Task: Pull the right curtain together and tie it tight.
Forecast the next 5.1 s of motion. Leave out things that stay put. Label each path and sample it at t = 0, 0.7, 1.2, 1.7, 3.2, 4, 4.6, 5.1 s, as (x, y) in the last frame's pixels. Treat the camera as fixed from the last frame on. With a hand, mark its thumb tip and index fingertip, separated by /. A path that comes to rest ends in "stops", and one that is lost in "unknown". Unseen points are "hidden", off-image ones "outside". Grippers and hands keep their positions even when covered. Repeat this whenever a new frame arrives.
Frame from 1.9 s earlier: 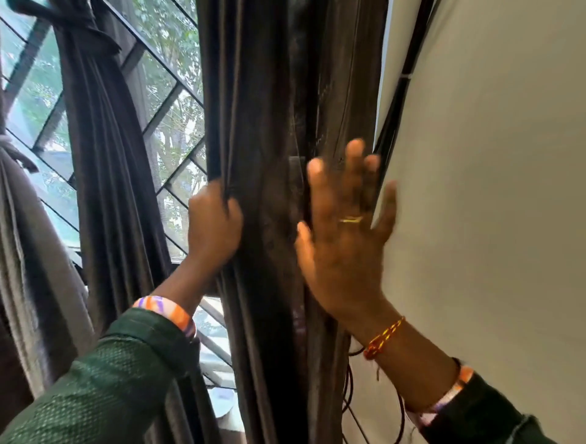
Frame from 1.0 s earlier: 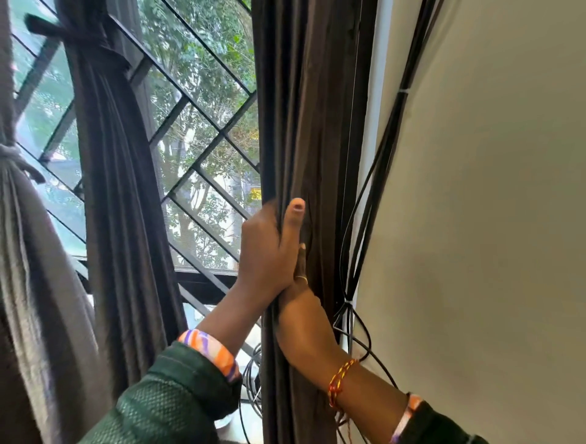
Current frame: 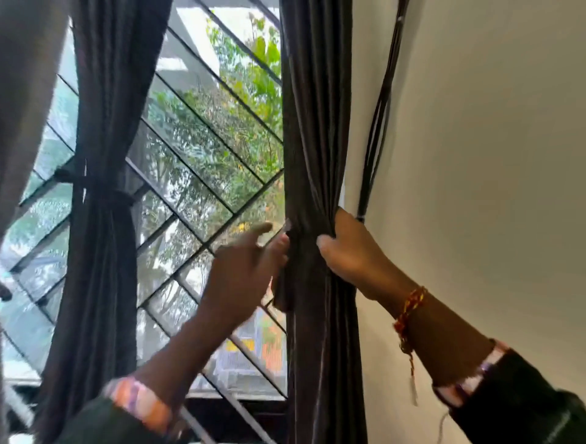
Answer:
dark brown embroidered curtain: (316, 247) (303, 252) (282, 243) (282, 234) (253, 248) (257, 244) (250, 241) (241, 242)
dark fabric curtain tie: (279, 288) (271, 242) (217, 246) (193, 237) (231, 196) (259, 195) (268, 178) (250, 197)
left hand: (290, 237)/(282, 225) (282, 194)/(280, 231) (270, 211)/(275, 211) (249, 208)/(257, 208) (237, 215)/(238, 205) (260, 202)/(269, 196) (249, 182)/(246, 178) (250, 191)/(238, 198)
right hand: (322, 234)/(318, 222) (301, 252)/(310, 214) (340, 216)/(324, 215) (311, 245)/(310, 253) (236, 182)/(231, 174) (244, 157)/(248, 166) (269, 173)/(265, 173) (246, 211)/(253, 209)

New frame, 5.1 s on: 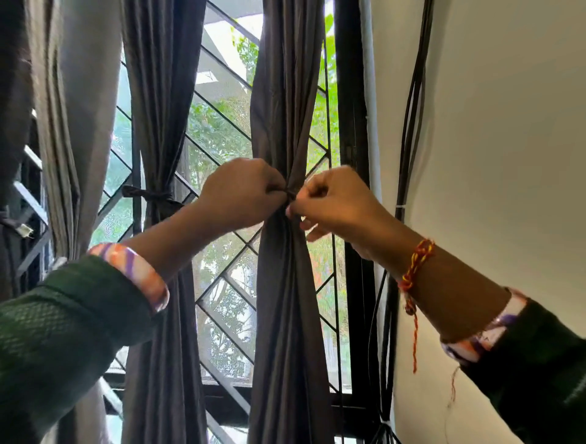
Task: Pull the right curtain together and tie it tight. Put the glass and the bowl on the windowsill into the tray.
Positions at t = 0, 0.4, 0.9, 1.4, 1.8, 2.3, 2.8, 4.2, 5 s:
dark brown embroidered curtain: (284, 238) (299, 242) (301, 243) (301, 276) (301, 276) hidden hidden hidden hidden
dark fabric curtain tie: (289, 195) (296, 209) (299, 213) (293, 227) hidden hidden hidden hidden hidden
left hand: (288, 189)/(277, 197) (290, 205)/(298, 216) (273, 205)/(277, 197) (171, 329)/(181, 326) outside outside outside outside outside
right hand: (287, 208)/(293, 207) (285, 214)/(301, 224) (314, 223)/(320, 236) (194, 298)/(192, 284) (34, 404)/(23, 407) outside outside outside outside

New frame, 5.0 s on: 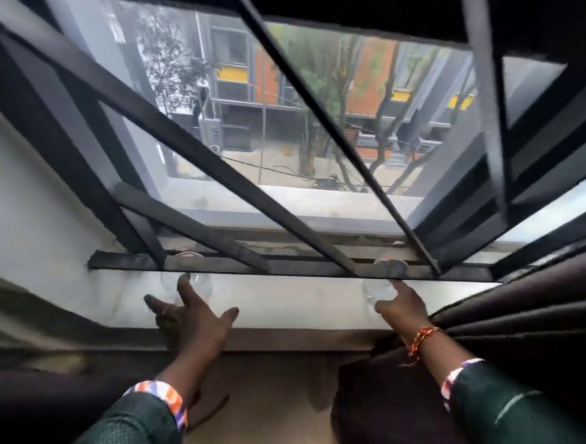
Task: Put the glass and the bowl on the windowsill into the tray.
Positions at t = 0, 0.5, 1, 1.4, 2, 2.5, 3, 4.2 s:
clear cut-glass tumbler: (186, 279) (180, 325) outside hidden hidden hidden hidden hidden
clear cut-glass tumbler: (383, 284) (353, 328) hidden hidden hidden hidden hidden hidden
left hand: (232, 309)/(186, 279) (197, 341)/(195, 336) outside unknown
right hand: (376, 302)/(380, 285) (351, 347)/(349, 343) outside unknown

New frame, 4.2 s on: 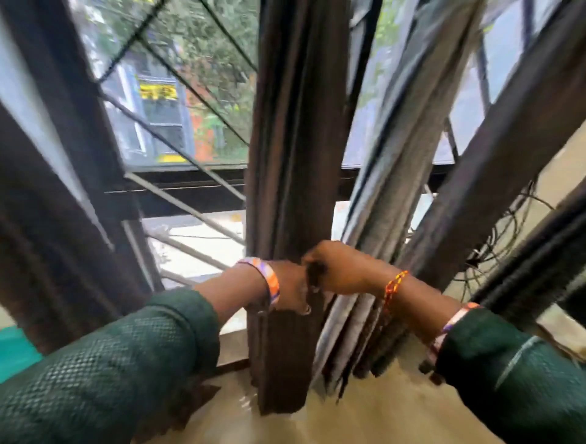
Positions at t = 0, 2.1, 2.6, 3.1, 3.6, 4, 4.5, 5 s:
small white bowl: hidden (369, 286) (374, 288) (402, 283) (268, 325) (58, 407) outside outside
right hand: (310, 277)/(305, 278) (381, 291)/(376, 289) (391, 290)/(388, 289) (420, 285)/(418, 292) (292, 299)/(315, 308) (104, 354)/(110, 364) outside outside

